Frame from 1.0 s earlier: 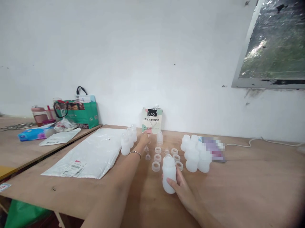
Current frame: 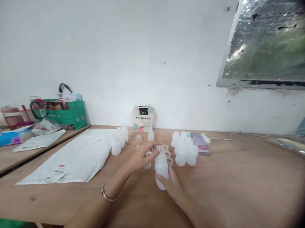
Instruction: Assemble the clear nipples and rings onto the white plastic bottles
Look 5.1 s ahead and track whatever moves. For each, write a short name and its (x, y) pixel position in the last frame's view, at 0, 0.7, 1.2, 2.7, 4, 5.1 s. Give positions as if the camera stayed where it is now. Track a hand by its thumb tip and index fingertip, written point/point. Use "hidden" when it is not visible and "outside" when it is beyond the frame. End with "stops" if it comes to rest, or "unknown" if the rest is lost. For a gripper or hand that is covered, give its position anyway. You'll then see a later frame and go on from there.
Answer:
white plastic bottle with nipple and ring: (162, 172) (163, 176) (163, 171) (111, 154) stops
clear dome bottle cap: (158, 150) (160, 159) (160, 160) (110, 144) stops
translucent screw ring: (148, 165) (148, 165) (148, 165) (148, 165) (157, 160) (158, 162)
clear silicone nipple: hidden hidden hidden (157, 168) (157, 160) (155, 160)
left hand: (160, 152)/(162, 146) (166, 172)/(161, 149) (168, 174)/(160, 146) (136, 153)/(137, 144) (157, 165)/(158, 156) (156, 161)/(155, 161)
right hand: (158, 174)/(158, 164) (158, 177)/(159, 172) (158, 177)/(161, 160) (164, 164)/(166, 161) (159, 165)/(161, 157) (154, 165)/(156, 157)

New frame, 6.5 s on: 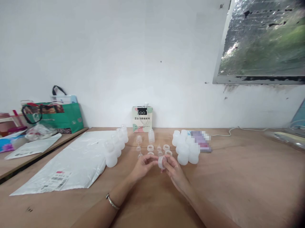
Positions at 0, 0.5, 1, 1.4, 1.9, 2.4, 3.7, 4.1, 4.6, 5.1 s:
white plastic bottle: (183, 155) (183, 155) (183, 155) (183, 155) (183, 155) (182, 153) (162, 166) (162, 165) (162, 158) (163, 158)
translucent screw ring: (162, 163) (161, 161) (162, 163) (161, 161) (158, 161) (154, 156) (156, 157) (156, 156) (156, 150) (158, 148)
clear silicone nipple: (158, 162) (160, 161) (161, 162) (161, 160) (158, 160) (152, 154) (152, 153) (153, 152) (153, 145) (155, 143)
left hand: (159, 162)/(161, 160) (159, 160)/(157, 162) (160, 160)/(157, 162) (154, 156)/(158, 154) (157, 157)/(159, 160) (152, 153)/(155, 156) (154, 156)/(154, 156) (154, 155)/(155, 156) (157, 146)/(154, 150) (152, 146)/(152, 149)
right hand: (164, 160)/(164, 159) (158, 165)/(160, 157) (159, 167)/(159, 159) (158, 167)/(160, 156) (160, 169)/(164, 153) (178, 153)/(189, 151) (163, 169)/(161, 155) (161, 170)/(161, 154) (159, 162)/(161, 153) (160, 161)/(163, 153)

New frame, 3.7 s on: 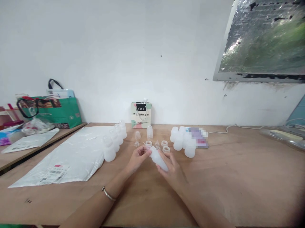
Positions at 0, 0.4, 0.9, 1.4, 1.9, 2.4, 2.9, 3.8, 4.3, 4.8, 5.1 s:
white plastic bottle: (160, 161) (160, 160) (160, 154) (161, 153) (161, 157) (161, 159) (165, 160) (159, 168) (153, 152) (129, 131) (131, 132)
translucent screw ring: (153, 152) (154, 151) (154, 146) (156, 144) (155, 148) (157, 145) (161, 144) (154, 151) (150, 144) (129, 126) (130, 127)
clear silicone nipple: (150, 148) (151, 147) (152, 141) (153, 139) (152, 143) (154, 138) (159, 137) (152, 145) (149, 139) (129, 124) (130, 124)
left hand: (151, 151)/(152, 151) (152, 150)/(152, 151) (154, 142)/(152, 145) (149, 141)/(150, 145) (155, 146)/(157, 144) (149, 141)/(151, 135) (149, 142)/(150, 138) (157, 152)/(161, 149) (154, 148)/(154, 141) (134, 128)/(128, 127) (135, 128)/(128, 127)
right hand: (161, 164)/(158, 151) (158, 164)/(159, 149) (156, 158)/(159, 149) (157, 156)/(161, 148) (158, 160)/(161, 150) (161, 158)/(163, 149) (163, 158)/(165, 150) (159, 165)/(155, 163) (156, 161)/(162, 145) (168, 151)/(171, 147) (171, 150)/(174, 146)

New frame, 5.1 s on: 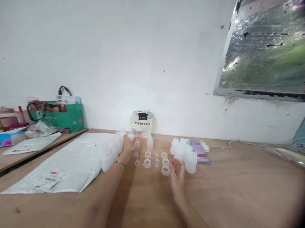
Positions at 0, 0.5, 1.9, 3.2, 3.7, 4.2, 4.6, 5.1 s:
translucent screw ring: (165, 170) (165, 170) (161, 161) (157, 167) (158, 171) (158, 167) stops
clear silicone nipple: (157, 167) (156, 167) (156, 159) (157, 166) (158, 170) (159, 166) stops
left hand: (136, 137)/(128, 135) (158, 168)/(162, 162) (155, 165)/(158, 162) (160, 171)/(158, 159) (162, 177)/(161, 164) (163, 176)/(162, 164) (160, 172)/(160, 162) (160, 173)/(162, 161)
right hand: (171, 163)/(174, 159) (164, 173)/(166, 165) (164, 159)/(160, 156) (158, 169)/(158, 165) (157, 170)/(158, 169) (157, 170)/(159, 164) (163, 162)/(160, 159) (159, 165)/(158, 165)

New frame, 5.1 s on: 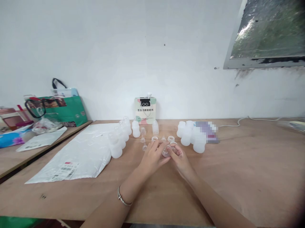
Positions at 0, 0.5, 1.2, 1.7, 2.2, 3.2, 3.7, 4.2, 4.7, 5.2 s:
white plastic bottle: (199, 144) (199, 144) (199, 144) (199, 144) (192, 148) (179, 156) (176, 162) (180, 169) (139, 135) (135, 137)
translucent screw ring: (166, 151) (167, 151) (167, 152) (162, 152) (163, 146) (172, 144) (169, 148) (170, 150) (137, 127) (134, 130)
clear silicone nipple: (166, 150) (167, 150) (167, 151) (162, 152) (161, 144) (169, 137) (166, 141) (168, 144) (135, 122) (134, 126)
left hand: (169, 156)/(170, 144) (172, 156)/(170, 145) (171, 156)/(169, 145) (164, 157)/(167, 147) (165, 150)/(162, 142) (163, 147)/(158, 131) (171, 150)/(169, 147) (172, 152)/(176, 148) (141, 129)/(139, 127) (140, 131)/(132, 125)
right hand: (167, 148)/(167, 148) (168, 152)/(168, 149) (168, 150)/(170, 151) (181, 142)/(186, 137) unknown

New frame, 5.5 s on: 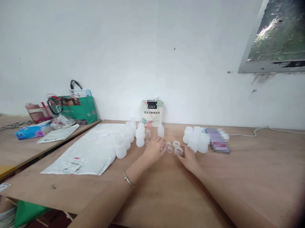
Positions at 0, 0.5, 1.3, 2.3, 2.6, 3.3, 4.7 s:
white plastic bottle: (193, 144) (193, 144) (193, 144) (193, 144) (193, 144) (193, 144) (171, 154)
translucent screw ring: (179, 151) (180, 152) (165, 162) (167, 162) (164, 158) (164, 159) (157, 144)
clear silicone nipple: (170, 149) (170, 145) (160, 153) (167, 161) (165, 157) (165, 159) (154, 141)
left hand: (166, 146)/(166, 142) (170, 146)/(170, 143) (169, 160)/(164, 152) (173, 171)/(171, 158) (170, 163)/(168, 154) (168, 165)/(167, 156) (160, 146)/(160, 140)
right hand: (177, 153)/(179, 147) (182, 150)/(181, 151) (170, 157)/(166, 154) (167, 163)/(167, 160) (168, 161)/(169, 161) (168, 160)/(169, 162) (171, 162)/(174, 149)

